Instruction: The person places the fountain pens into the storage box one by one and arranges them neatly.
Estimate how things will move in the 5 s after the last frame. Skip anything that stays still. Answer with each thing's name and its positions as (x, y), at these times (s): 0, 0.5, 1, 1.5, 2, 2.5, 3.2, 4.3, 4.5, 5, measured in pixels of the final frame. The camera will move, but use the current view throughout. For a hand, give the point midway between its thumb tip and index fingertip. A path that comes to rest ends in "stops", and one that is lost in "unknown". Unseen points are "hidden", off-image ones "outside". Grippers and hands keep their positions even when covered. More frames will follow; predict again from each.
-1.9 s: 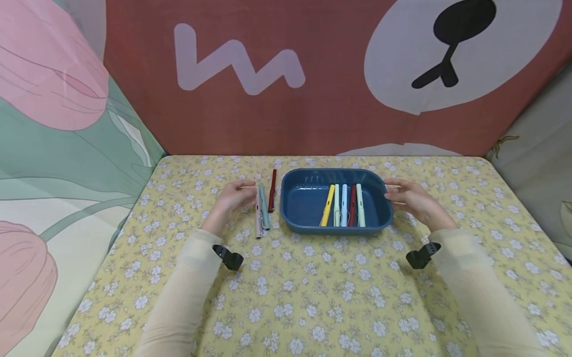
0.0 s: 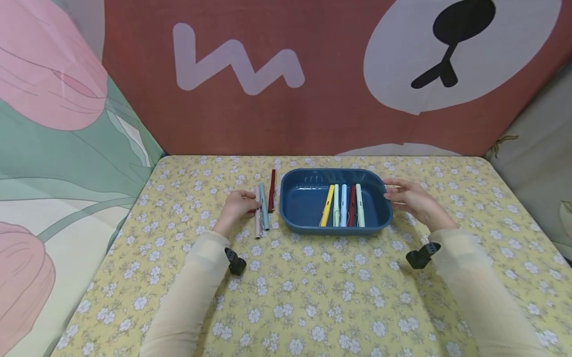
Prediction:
pink fountain pen: (257, 212) (258, 213) (256, 213) (253, 207) (259, 195) (275, 184) (305, 189) (316, 199) (317, 201) (320, 202)
left hand: (261, 200) (261, 201) (260, 200) (256, 191) (260, 177) (275, 168) (307, 173) (319, 187) (320, 188) (323, 191)

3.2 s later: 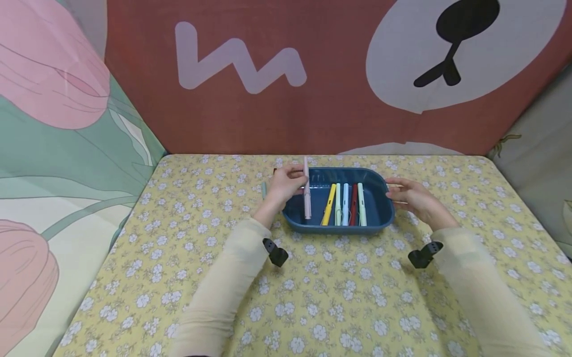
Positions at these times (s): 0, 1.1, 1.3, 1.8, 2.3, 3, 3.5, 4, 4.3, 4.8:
pink fountain pen: (307, 188) (317, 198) (318, 200) (321, 201) (324, 203) stops
left hand: (309, 172) (320, 186) (322, 188) (325, 190) (327, 193) (328, 200) (327, 199) (324, 189) (326, 182) (323, 172)

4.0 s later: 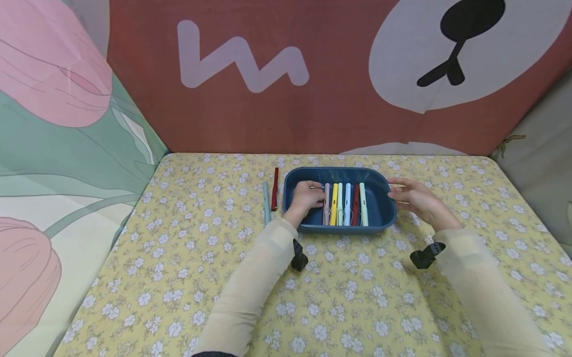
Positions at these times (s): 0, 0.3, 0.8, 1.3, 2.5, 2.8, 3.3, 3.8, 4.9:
left hand: (326, 189) (328, 182) (325, 172) (299, 157) (263, 182) (264, 185) (268, 190) (270, 193) (264, 185)

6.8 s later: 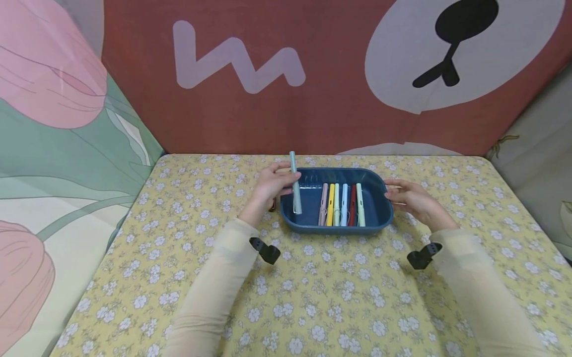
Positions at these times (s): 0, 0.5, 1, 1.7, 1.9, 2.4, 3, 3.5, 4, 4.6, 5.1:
gray-green fountain pen: (295, 182) (306, 188) (312, 189) (318, 193) (318, 195) (317, 198) (317, 201) (318, 204) stops
left hand: (299, 168) (310, 174) (319, 175) (323, 179) (323, 183) (320, 188) (320, 193) (319, 198) (320, 197) (325, 186) (322, 169)

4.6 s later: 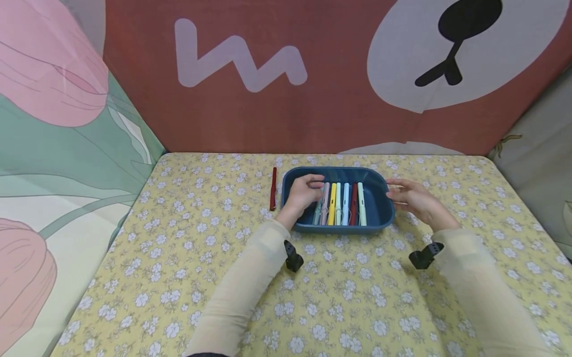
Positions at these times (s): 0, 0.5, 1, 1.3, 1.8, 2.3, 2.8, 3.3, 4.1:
left hand: (327, 185) (323, 169) (292, 156) (280, 161) (270, 172) (270, 181) (273, 187) stops

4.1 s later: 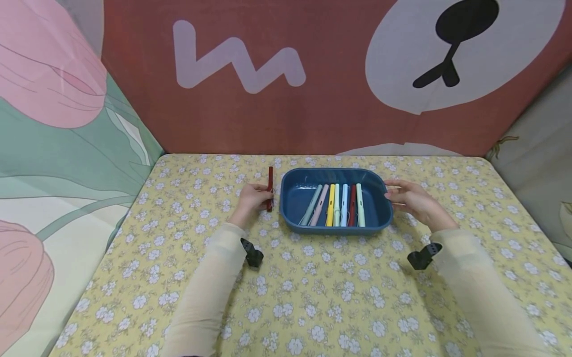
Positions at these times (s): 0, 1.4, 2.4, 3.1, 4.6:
dark red fountain pen: (270, 188) (272, 168) (304, 178) (314, 189) (311, 197)
left hand: (273, 191) (276, 170) (309, 177) (317, 189) (311, 202)

